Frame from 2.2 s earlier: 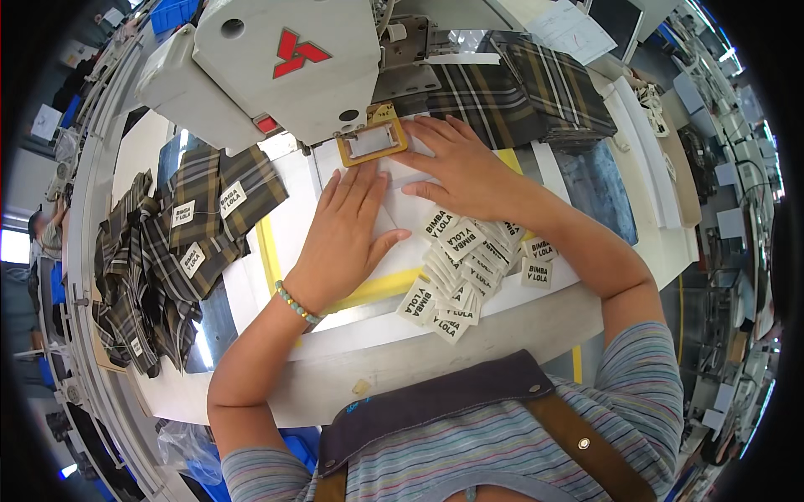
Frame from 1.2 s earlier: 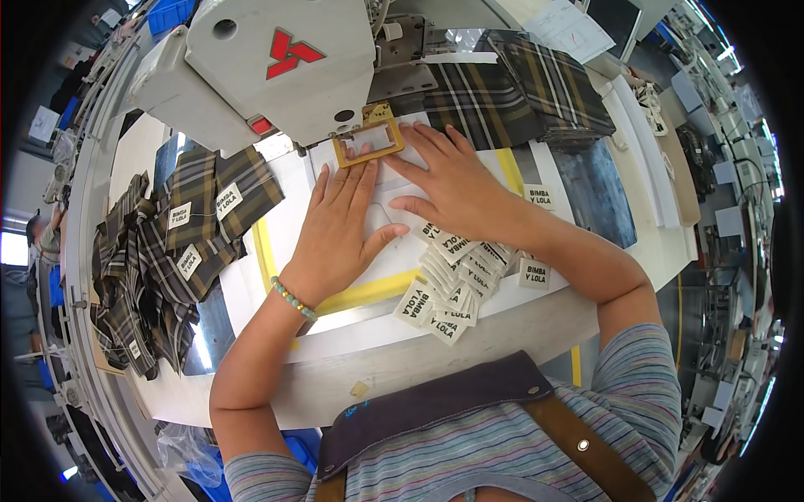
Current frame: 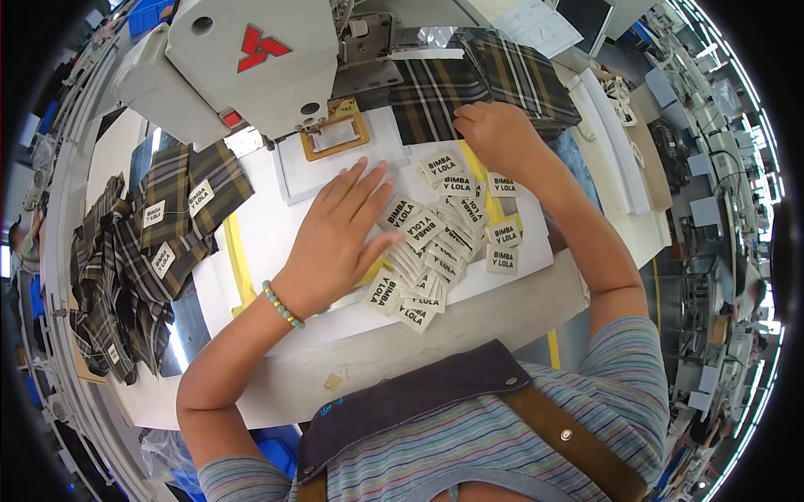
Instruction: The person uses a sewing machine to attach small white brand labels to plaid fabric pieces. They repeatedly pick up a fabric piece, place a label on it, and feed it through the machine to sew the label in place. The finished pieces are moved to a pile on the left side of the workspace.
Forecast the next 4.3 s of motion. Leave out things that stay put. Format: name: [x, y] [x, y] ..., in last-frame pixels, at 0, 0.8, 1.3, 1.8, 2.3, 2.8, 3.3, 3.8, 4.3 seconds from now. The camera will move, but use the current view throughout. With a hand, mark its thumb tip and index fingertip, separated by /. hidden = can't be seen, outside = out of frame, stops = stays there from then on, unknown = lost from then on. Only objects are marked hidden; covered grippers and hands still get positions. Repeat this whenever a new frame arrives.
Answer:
plaid fabric piece: [440, 98] [420, 98] [343, 137] [329, 142] [331, 141] [331, 142] stops
left hand: [392, 237]/[388, 180] [399, 162]/[404, 152] [301, 201]/[310, 180] [285, 224]/[297, 185] [274, 220]/[293, 189] [280, 225]/[297, 173] [278, 223]/[293, 180] [277, 223]/[292, 192] [282, 224]/[294, 190]
right hand: [473, 134]/[464, 131] [483, 125]/[478, 118] [407, 162]/[397, 150] [397, 177]/[389, 144] [415, 175]/[393, 148] [411, 180]/[388, 148] [417, 167]/[392, 140] [418, 175]/[397, 154] [465, 136]/[465, 124]

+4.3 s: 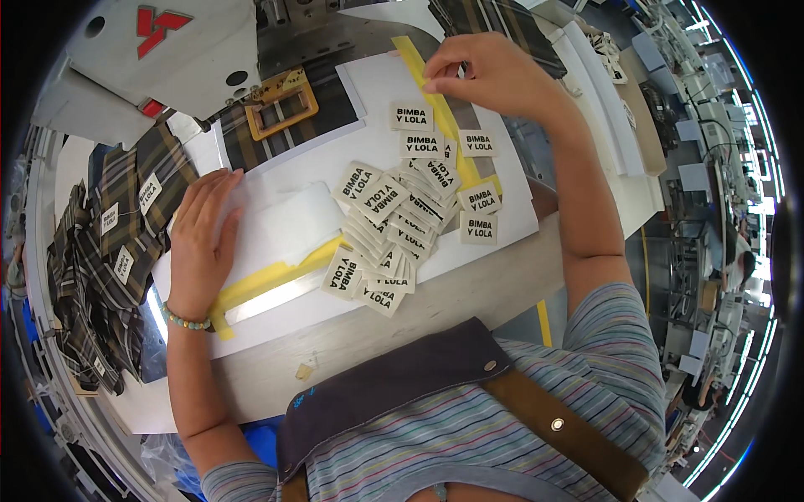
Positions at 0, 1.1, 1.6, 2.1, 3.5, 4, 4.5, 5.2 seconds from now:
white brand label: [412, 117] [394, 110] [393, 106] [359, 137] [282, 108] stops
pile of white brand labels: [393, 217] [404, 169] [405, 161] [383, 179] stops
left hand: [232, 210]/[239, 172] [414, 252]/[450, 206] [442, 240]/[464, 196] [342, 150]/[341, 146] [274, 166]/[279, 127] [279, 169]/[274, 121] [280, 165]/[274, 125] [252, 167]/[246, 131]
right hand: [430, 91]/[431, 78] [403, 108]/[396, 96] [397, 96]/[391, 88] [371, 128]/[367, 120] [290, 93]/[296, 93] [305, 92]/[298, 91] [327, 108]/[309, 106] [312, 118]/[280, 121]

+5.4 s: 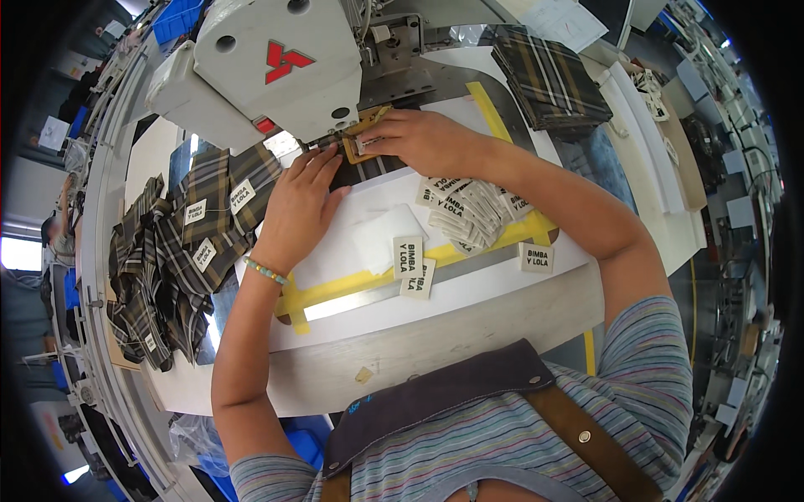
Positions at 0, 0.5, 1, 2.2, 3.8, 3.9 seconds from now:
plaid fabric piece: [374, 153] [373, 155] [364, 143] [359, 151] [347, 146] [346, 146]
white brand label: [369, 142] [369, 144] [363, 130] [357, 144] [240, 208] [240, 208]
left hand: [340, 189]/[337, 157] [344, 195]/[338, 160] [335, 187]/[329, 150] [347, 185]/[352, 153] [310, 175]/[297, 157] [311, 171]/[298, 157]
right hand: [396, 151]/[367, 152] [394, 151]/[369, 152] [389, 139]/[364, 137] [455, 100]/[446, 95] [406, 149]/[394, 126] [407, 151]/[397, 127]

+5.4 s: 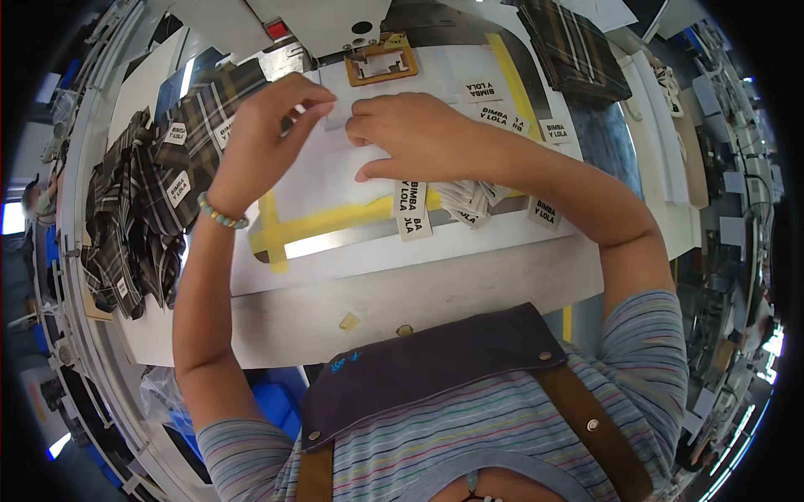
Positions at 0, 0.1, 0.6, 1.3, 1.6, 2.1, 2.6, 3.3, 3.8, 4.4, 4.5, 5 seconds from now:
thin white backing sheet: [356, 132] [355, 133] [394, 107] [387, 83] stops
left hand: [321, 110]/[326, 100] [357, 96]/[362, 92] [369, 116]/[370, 98] [395, 153]/[405, 116] [401, 153]/[407, 113] [402, 158]/[408, 118] [403, 156]/[409, 116] [384, 151]/[381, 100] [395, 155]/[386, 96] [399, 148]/[380, 83] [400, 151]/[383, 85] [399, 148]/[398, 106]
right hand: [364, 167]/[365, 148] [363, 159]/[364, 144] [426, 94]/[422, 93] [427, 62]/[421, 58] [420, 66]/[415, 59] [422, 62]/[416, 55] [414, 58]/[415, 52] [429, 120]/[412, 87] [409, 124]/[402, 83] [478, 71]/[474, 51] [534, 56]/[530, 35] [578, 60]/[576, 55]

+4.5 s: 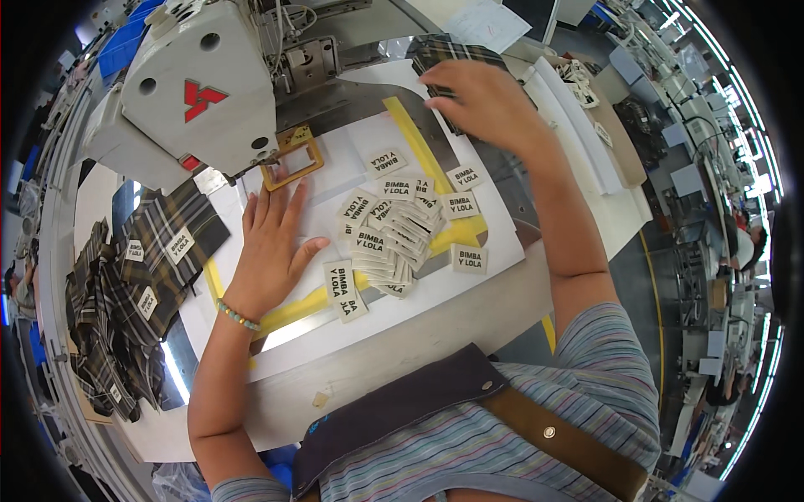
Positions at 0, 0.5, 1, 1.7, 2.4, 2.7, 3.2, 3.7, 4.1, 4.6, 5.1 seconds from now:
plaid fabric piece: [465, 70] [461, 79] [408, 106] [327, 146] [292, 175] stops
white brand label: hidden hidden hidden hidden [356, 206] [356, 206] [356, 206] [356, 206] [355, 206] [328, 233] [318, 193]
left hand: [325, 240]/[297, 181] [322, 240]/[311, 203] [371, 171]/[385, 138] [301, 214]/[307, 201] [250, 247]/[256, 221] [253, 248]/[255, 233] [259, 251]/[260, 234] [259, 253]/[260, 227] [256, 250]/[259, 226] [307, 228]/[315, 201] [304, 211]/[302, 203]
right hand: [429, 110]/[422, 89] [475, 95]/[473, 91] [409, 161]/[401, 151] [377, 164]/[365, 159] [371, 186]/[351, 165] [375, 192]/[351, 170] [377, 198]/[355, 174] [376, 191]/[358, 173] [376, 201]/[364, 187] [355, 226]/[333, 230] [332, 186]/[328, 181]

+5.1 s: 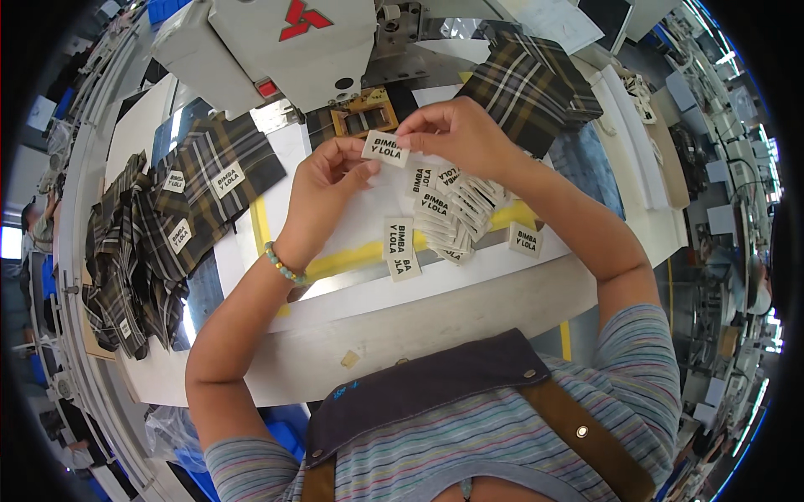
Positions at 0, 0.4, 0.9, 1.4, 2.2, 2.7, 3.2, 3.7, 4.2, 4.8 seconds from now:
white brand label: [386, 148] [364, 116] [366, 119] [364, 120] [357, 119] [361, 120] [359, 121] [361, 121] [357, 106] [364, 107]
left hand: [371, 163]/[369, 155] [342, 164]/[344, 142] [354, 171]/[359, 131] [354, 172]/[358, 129] [353, 169]/[354, 135] [336, 164]/[331, 134] [332, 166]/[329, 137] [332, 165]/[328, 139] [323, 160]/[323, 130] [329, 165]/[342, 143]
right hand: [403, 144]/[397, 139] [368, 105]/[369, 100] [369, 110]/[368, 105] [400, 116]/[382, 116] [387, 135]/[362, 131] [388, 132]/[361, 128] [387, 129]/[356, 129] [385, 132]/[361, 130] [380, 118]/[358, 117] [425, 73]/[414, 68]

